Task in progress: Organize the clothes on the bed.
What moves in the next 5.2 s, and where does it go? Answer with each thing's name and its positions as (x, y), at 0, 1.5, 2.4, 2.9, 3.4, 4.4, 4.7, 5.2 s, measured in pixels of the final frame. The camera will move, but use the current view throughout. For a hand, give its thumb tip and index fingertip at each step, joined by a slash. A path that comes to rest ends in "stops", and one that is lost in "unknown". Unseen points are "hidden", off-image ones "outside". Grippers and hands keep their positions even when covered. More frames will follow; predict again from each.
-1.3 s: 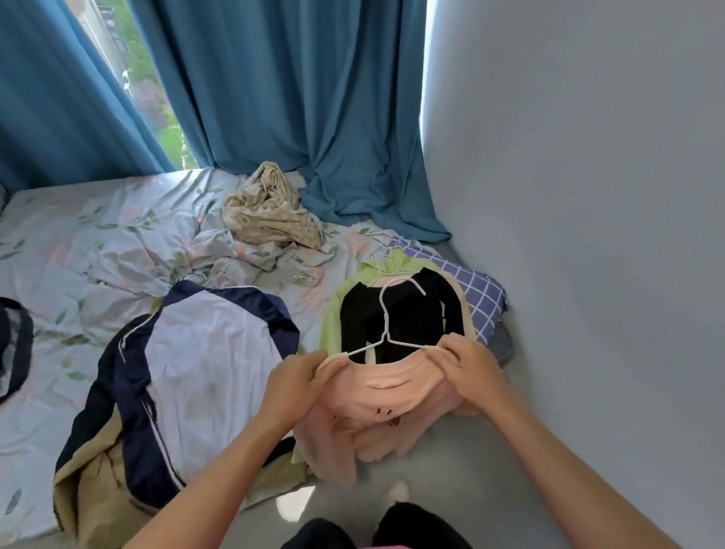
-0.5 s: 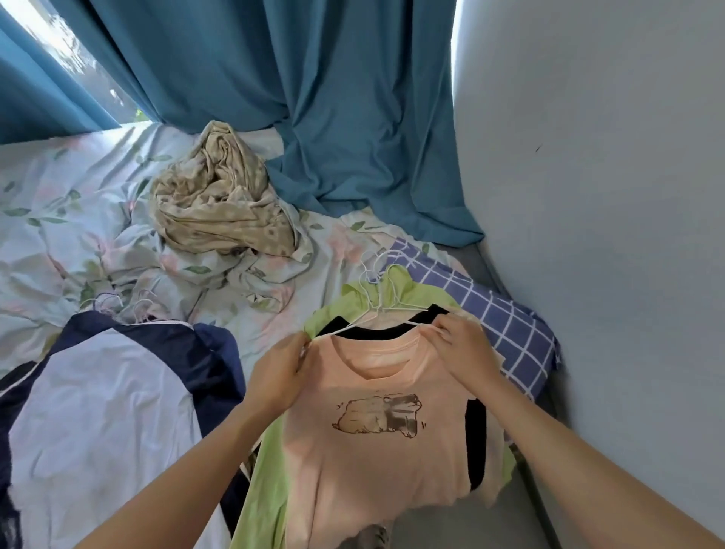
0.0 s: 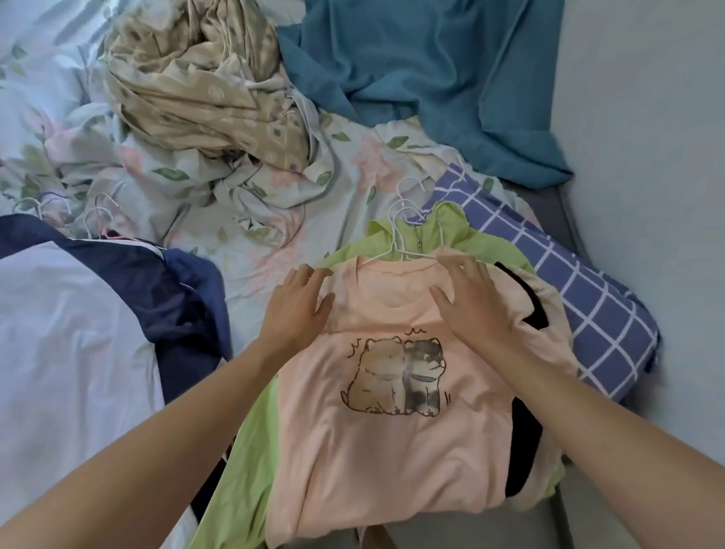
pink cartoon-print shirt on hanger: (394, 391) (424, 372) stops
white and navy jacket on hanger: (74, 362) (137, 386) outside outside outside (416, 409) (407, 373) (394, 366)
left hand: (329, 297)/(327, 279) outside outside unknown
right hand: (434, 290)/(440, 263) (79, 271)/(101, 238) outside unknown

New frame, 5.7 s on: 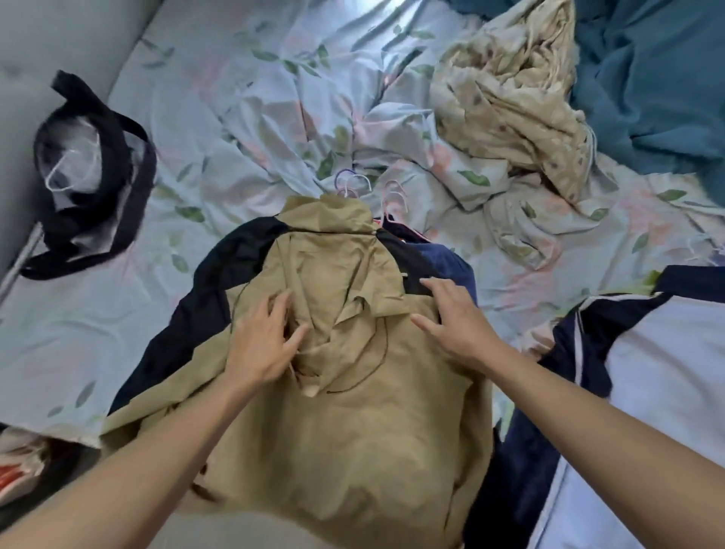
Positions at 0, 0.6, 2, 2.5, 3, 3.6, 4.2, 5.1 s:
khaki and black hooded jacket on hanger: (334, 385) (326, 379) (316, 499) outside hidden hidden hidden outside
left hand: (307, 321)/(287, 290) (300, 259)/(276, 226) (242, 398)/(243, 387) unknown
right hand: (413, 315)/(423, 279) (380, 259)/(402, 246) (415, 408)/(452, 427) unknown

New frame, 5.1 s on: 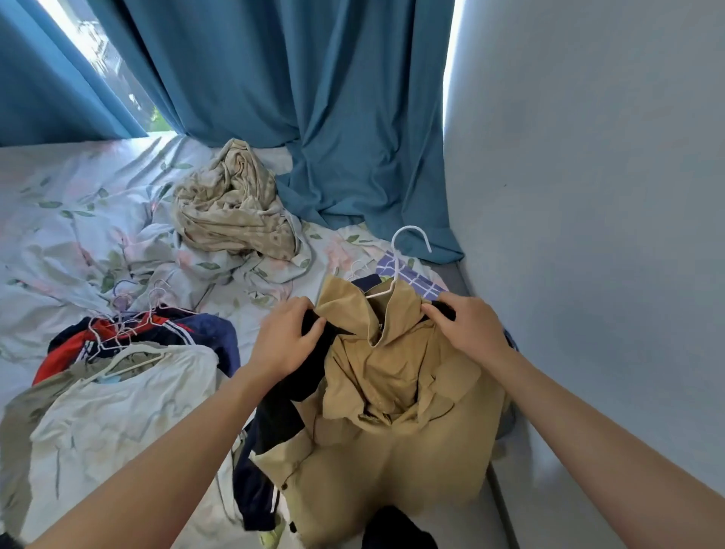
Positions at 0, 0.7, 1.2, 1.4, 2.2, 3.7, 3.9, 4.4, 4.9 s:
khaki and black hooded jacket on hanger: (391, 408) (383, 406) (400, 373) stops
cream T-shirt on hanger: (119, 436) (119, 436) (119, 436) (119, 436) (158, 451) outside outside outside outside
left hand: (323, 317)/(311, 322) (335, 321)/(325, 311) (250, 359)/(238, 357) (197, 407)/(188, 402) (82, 394)/(73, 393) outside outside outside outside
right hand: (424, 303)/(440, 319) (390, 303)/(393, 289) (305, 332)/(309, 312) (253, 364)/(258, 343) (178, 360)/(187, 348) outside outside outside outside

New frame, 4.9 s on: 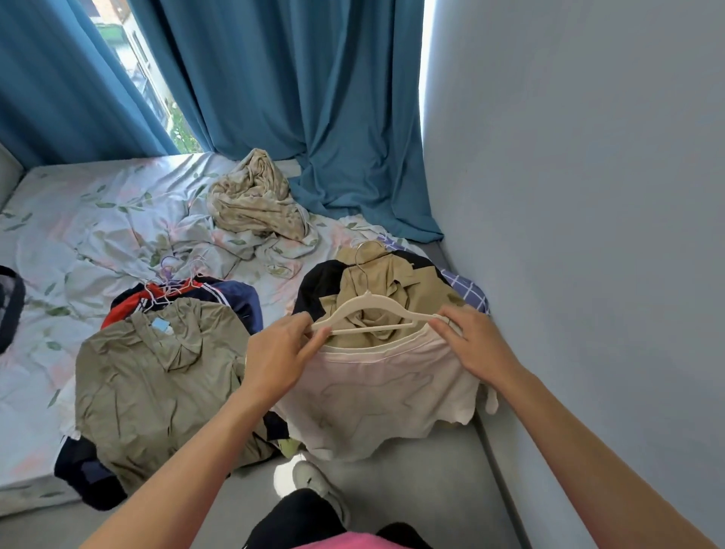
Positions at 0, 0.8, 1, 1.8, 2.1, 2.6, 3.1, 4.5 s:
cream T-shirt on hanger: (374, 391) (376, 354) (376, 352) (378, 363) (396, 308) stops
olive hooded top with blue tag on hanger: (159, 391) (159, 391) (159, 391) (159, 391) (159, 391) (159, 391) (183, 376) (181, 449)
left hand: (324, 326)/(303, 343) (345, 262)/(338, 258) (348, 255)/(341, 253) (341, 287)/(336, 277) (299, 308)/(290, 299) (206, 356)/(197, 349) (118, 328)/(102, 316) (99, 436)/(47, 469)
right hand: (432, 319)/(443, 333) (425, 252)/(431, 262) (420, 246)/(424, 254) (376, 278)/(375, 267) (336, 293)/(334, 281) (241, 324)/(241, 309) (185, 314)/(197, 297) (202, 408)/(221, 415)

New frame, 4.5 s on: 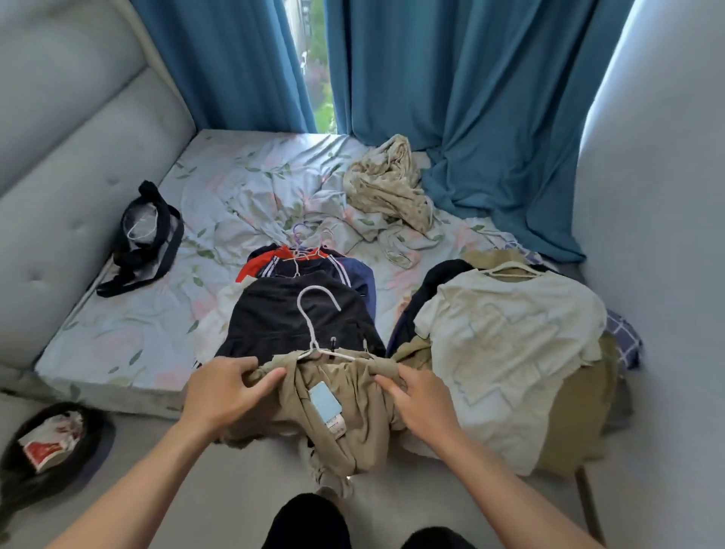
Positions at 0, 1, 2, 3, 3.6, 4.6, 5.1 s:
olive hooded top with blue tag on hanger: (323, 408) (510, 358) (499, 338) (421, 331) stops
black denim skirt on hanger: (300, 317) (300, 317) (300, 317) (300, 317) (283, 326) (234, 318) (100, 307)
left hand: (282, 372)/(235, 388) (481, 275)/(459, 281) (484, 260)/(479, 252) (270, 297)/(261, 287) (262, 290)/(257, 286) (204, 295)/(187, 306) (70, 290)/(54, 304)
right hand: (375, 374)/(386, 386) (603, 296)/(603, 310) (558, 271)/(563, 267) (331, 293)/(338, 281) (325, 285)/(338, 287) (284, 297)/(301, 300) (159, 281)/(174, 289)

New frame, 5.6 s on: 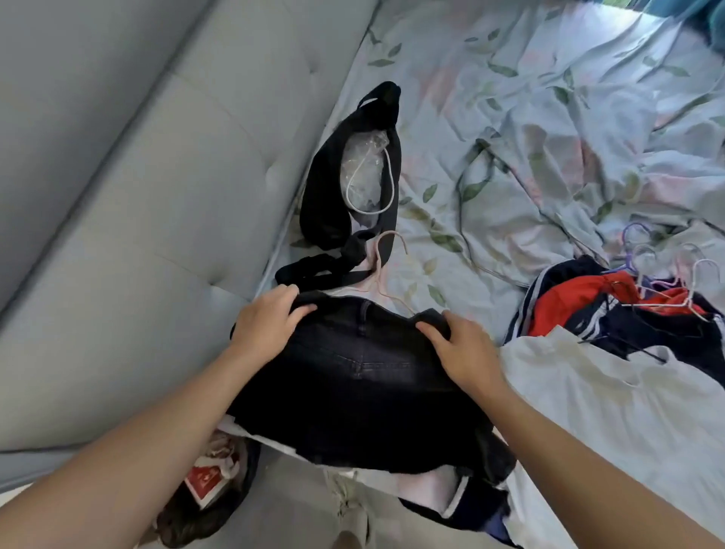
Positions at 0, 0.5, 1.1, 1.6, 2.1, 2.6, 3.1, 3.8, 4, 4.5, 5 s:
black denim skirt on hanger: (362, 385) (384, 364) (410, 362) stops
white ruffled skirt on hanger: (629, 436) (629, 436) (621, 456) (622, 461) (695, 455) outside (411, 515) (367, 395) (377, 399) (361, 368) (361, 368)
left hand: (314, 303)/(289, 311) (354, 305)/(349, 281) (561, 370)/(541, 343) (578, 358)/(563, 361) (663, 335)/(630, 333) outside/(674, 261) (329, 399)/(287, 380) (332, 314)/(323, 299) (369, 331)/(361, 306) (548, 336)/(537, 305) (620, 317)/(592, 297)
right hand: (422, 320)/(440, 339) (453, 311)/(458, 300) (658, 392)/(662, 363) (670, 386)/(686, 392) outside outside (584, 436)/(676, 501) (439, 329)/(448, 320) (464, 342)/(473, 324) (636, 374)/(651, 351) (698, 346)/(723, 325)

